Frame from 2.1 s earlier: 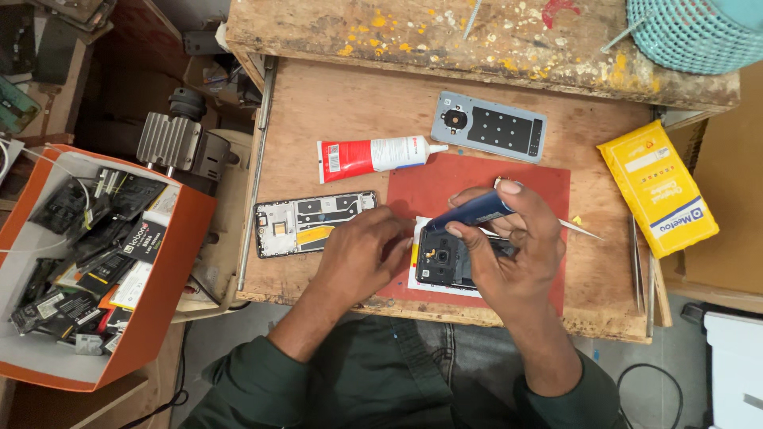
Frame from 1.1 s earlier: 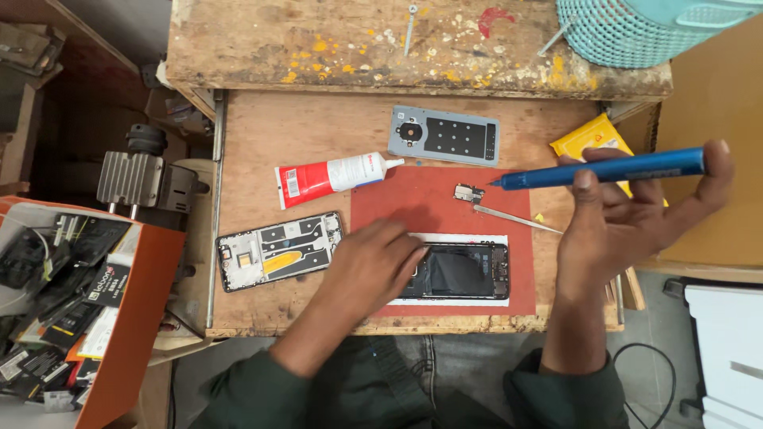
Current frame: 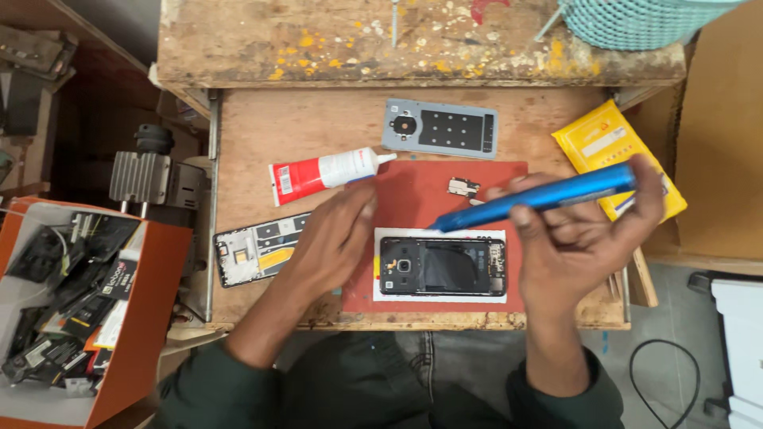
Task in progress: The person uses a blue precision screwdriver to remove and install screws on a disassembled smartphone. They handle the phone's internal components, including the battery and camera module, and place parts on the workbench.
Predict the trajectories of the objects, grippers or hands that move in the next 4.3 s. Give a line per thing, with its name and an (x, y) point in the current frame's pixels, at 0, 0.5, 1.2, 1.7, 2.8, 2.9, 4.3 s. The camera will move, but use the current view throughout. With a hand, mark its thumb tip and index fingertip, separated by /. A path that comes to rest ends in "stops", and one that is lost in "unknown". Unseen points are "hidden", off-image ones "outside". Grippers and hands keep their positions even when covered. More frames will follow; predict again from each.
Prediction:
blue precision screwdriver: (534, 200) (478, 243) (476, 247) (484, 246) (444, 244) (440, 243) (439, 240)
left hand: (367, 209)/(369, 203) (382, 279)/(373, 273) (385, 285)/(377, 279) (387, 286)/(380, 276) (356, 263)/(351, 261) (349, 261)/(346, 258) (376, 283)/(373, 273)
right hand: (521, 203)/(629, 172) (464, 245)/(565, 213) (465, 256)/(559, 218) (471, 254)/(566, 210) (433, 255)/(496, 212) (429, 254)/(488, 209) (428, 250)/(484, 205)

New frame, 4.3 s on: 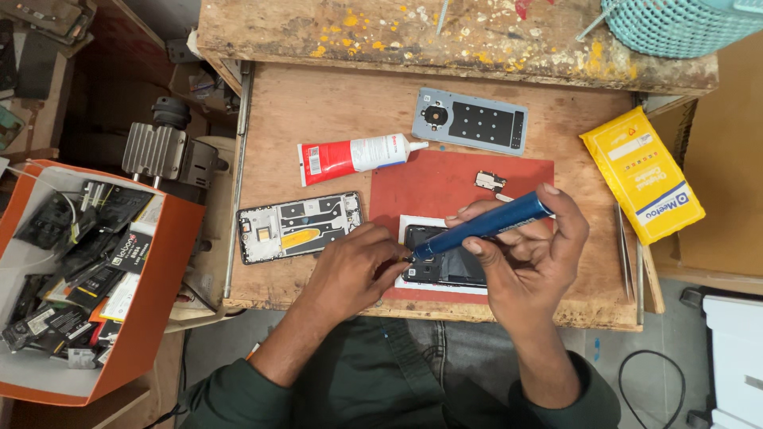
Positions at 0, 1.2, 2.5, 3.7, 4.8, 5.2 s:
blue precision screwdriver: (484, 226) (501, 230) (421, 262) (593, 218) (550, 229) (545, 231)
left hand: (405, 269)/(403, 259) (411, 264)/(403, 256) (457, 205)/(465, 194) (473, 181)/(469, 177) (423, 257)/(415, 247) (428, 261)/(418, 250)
right hand: (470, 236)/(535, 194) (489, 241)/(574, 207) (424, 275)/(415, 260) (576, 219)/(697, 208) (537, 228)/(658, 214) (530, 236)/(641, 208)

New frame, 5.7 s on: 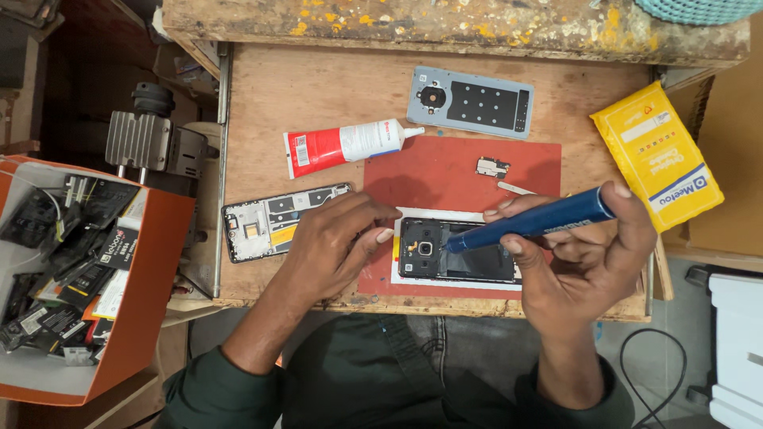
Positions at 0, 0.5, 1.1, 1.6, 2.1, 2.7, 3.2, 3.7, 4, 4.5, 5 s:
blue precision screwdriver: (529, 223) (502, 236) (491, 260) (487, 254) (481, 262) (608, 217) (554, 187) (546, 188) (524, 190) (503, 220) (510, 241)
left hand: (393, 232)/(390, 216) (387, 233)/(386, 216) (430, 200)/(432, 188) (494, 188)/(495, 183) (503, 196)/(490, 192) (417, 186)/(405, 189) (410, 225)/(390, 220) (410, 227)/(397, 218) (412, 235)/(402, 222) (365, 211)/(363, 192) (374, 216)/(370, 205)
right hand: (509, 234)/(603, 197) (487, 246)/(560, 211) (466, 269)/(510, 251) (463, 275)/(490, 266) (463, 280)/(488, 275) (600, 209)/outside (523, 202)/(680, 177) (525, 204)/(680, 160) (502, 209)/(628, 168) (484, 231)/(569, 188) (490, 250)/(573, 210)

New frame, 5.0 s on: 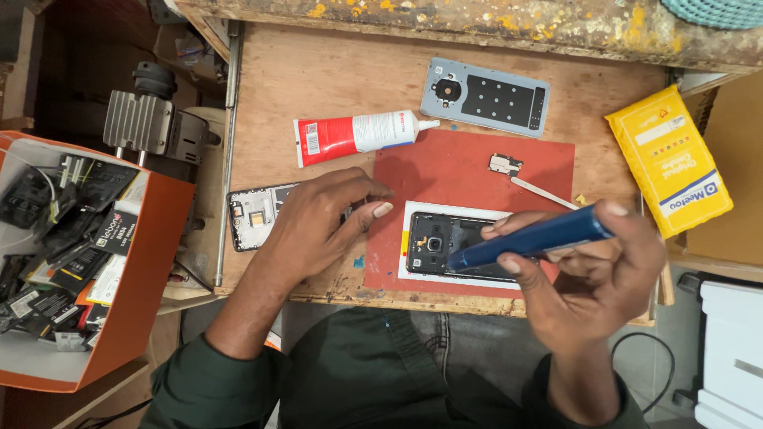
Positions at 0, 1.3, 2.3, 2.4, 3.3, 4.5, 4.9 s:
blue precision screwdriver: (529, 240) (484, 322) (562, 300) (609, 287) (643, 229) (583, 196) (551, 197)
small silver and black phone module: (504, 164) (509, 169) hidden hidden (458, 169) stops
left hand: (387, 208)/(382, 197) (502, 183)/(506, 156) (494, 162)/(493, 161) (491, 160)/(494, 156) (454, 228)/(442, 215) (439, 232)/(433, 219) (405, 182)/(409, 173)
right hand: (507, 248)/(599, 210) (469, 346)/(468, 327) (535, 294)/(551, 281) (575, 290)/(648, 267) (615, 231)/outside (559, 206)/(726, 168) (528, 205)/(629, 165)

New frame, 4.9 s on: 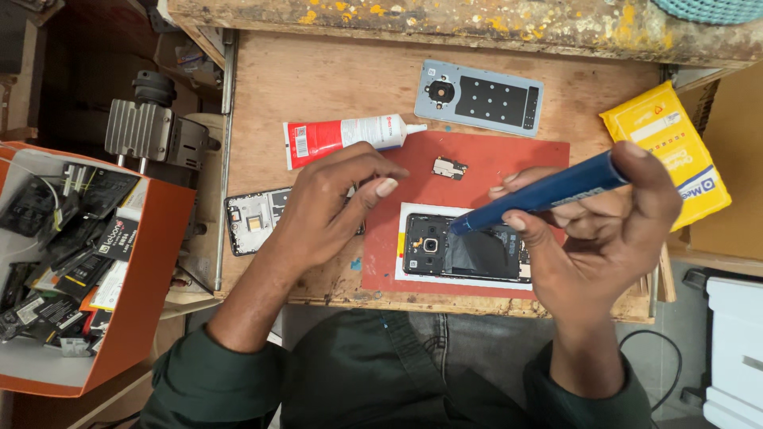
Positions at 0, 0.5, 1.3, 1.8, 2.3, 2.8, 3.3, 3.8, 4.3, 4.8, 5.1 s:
blue precision screwdriver: (539, 195) (523, 193) (471, 212) (478, 214) (592, 195) (559, 216) (564, 220) (550, 214) (518, 214) (505, 219) (503, 242)
left hand: (394, 184)/(398, 174) (381, 186)/(390, 177) (449, 165)/(451, 154) (496, 176)/(485, 172) (426, 194)/(410, 190) (430, 239)/(417, 229) (432, 240)/(423, 229) (429, 244)/(420, 229) (395, 214)/(394, 200) (404, 217)/(402, 201) (442, 200)/(444, 187)
right hand: (517, 204)/(613, 162) (500, 205)/(590, 163) (446, 218)/(485, 196) (453, 227)/(491, 208) (561, 207)/(696, 188) (528, 223)/(674, 202) (535, 231)/(690, 205) (518, 223)/(645, 192) (496, 223)/(584, 186) (484, 229)/(563, 190) (473, 245)/(528, 238)

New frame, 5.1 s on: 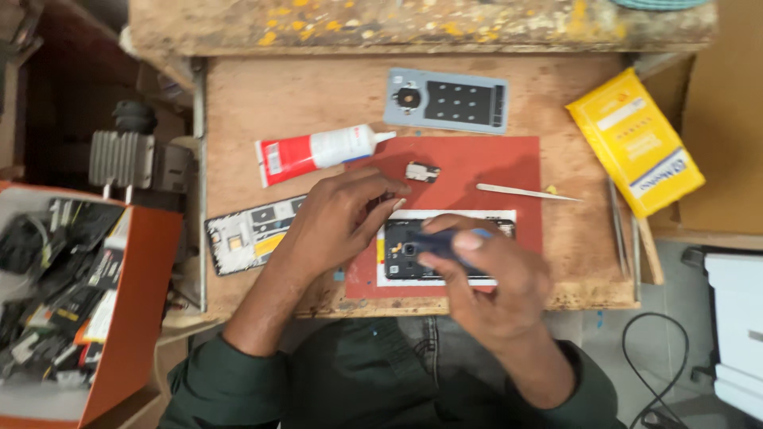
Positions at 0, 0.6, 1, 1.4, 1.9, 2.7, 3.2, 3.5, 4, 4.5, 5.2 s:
blue precision screwdriver: (451, 243) (437, 243) (453, 283) (565, 232) (549, 253) (511, 268) (507, 262) (511, 260) (514, 255) (508, 255) (502, 255)
left hand: (400, 206)/(402, 194) (466, 191)/(462, 188) (454, 201)/(451, 196) (447, 180)/(445, 175) (373, 283)/(365, 275) (385, 284)/(383, 278) (385, 291)/(381, 281) (387, 290)/(384, 282) (386, 288)/(382, 281) (390, 289)/(388, 281) (396, 294)/(388, 275)
right hand: (429, 248)/(467, 237) (409, 266)/(442, 249) (430, 287)/(456, 294) (532, 237)/(671, 223) (525, 254)/(669, 238) (491, 264)/(622, 249) (490, 263)/(613, 233) (493, 261)/(618, 233) (496, 256)/(618, 227) (493, 257)/(616, 225) (489, 256)/(607, 226)

